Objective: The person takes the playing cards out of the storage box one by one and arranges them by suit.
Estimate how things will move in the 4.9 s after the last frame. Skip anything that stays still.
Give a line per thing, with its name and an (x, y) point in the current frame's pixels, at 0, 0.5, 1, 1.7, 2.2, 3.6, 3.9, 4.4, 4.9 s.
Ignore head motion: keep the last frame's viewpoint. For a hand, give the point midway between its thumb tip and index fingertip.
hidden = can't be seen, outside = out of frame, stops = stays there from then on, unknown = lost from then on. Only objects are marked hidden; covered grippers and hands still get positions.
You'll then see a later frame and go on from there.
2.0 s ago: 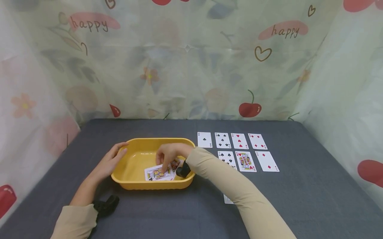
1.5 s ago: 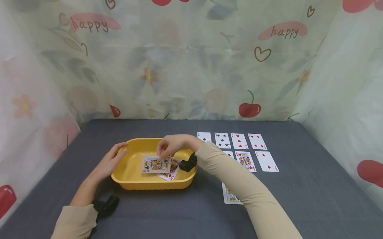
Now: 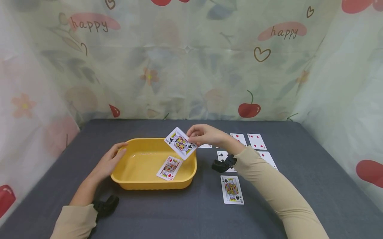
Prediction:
king of clubs playing card: (181, 143) (193, 143) (206, 143) (208, 153) (206, 158) (207, 161) stops
right hand: (188, 139) (199, 139) (212, 137) (212, 149) (211, 154) (168, 151) (162, 157) (163, 165) (167, 169)

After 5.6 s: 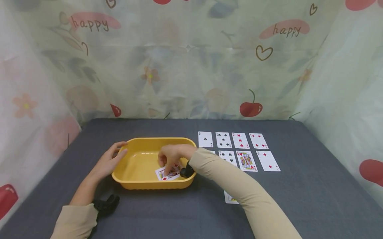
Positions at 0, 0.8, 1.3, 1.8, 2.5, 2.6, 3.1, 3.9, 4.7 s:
king of diamonds playing card: (169, 173) (164, 165) (165, 157) (175, 150) (198, 149) (204, 149) (230, 150) (264, 165) hidden
right hand: (166, 169) (161, 155) (164, 145) (177, 138) (201, 139) (207, 139) (232, 140) (263, 154) unknown

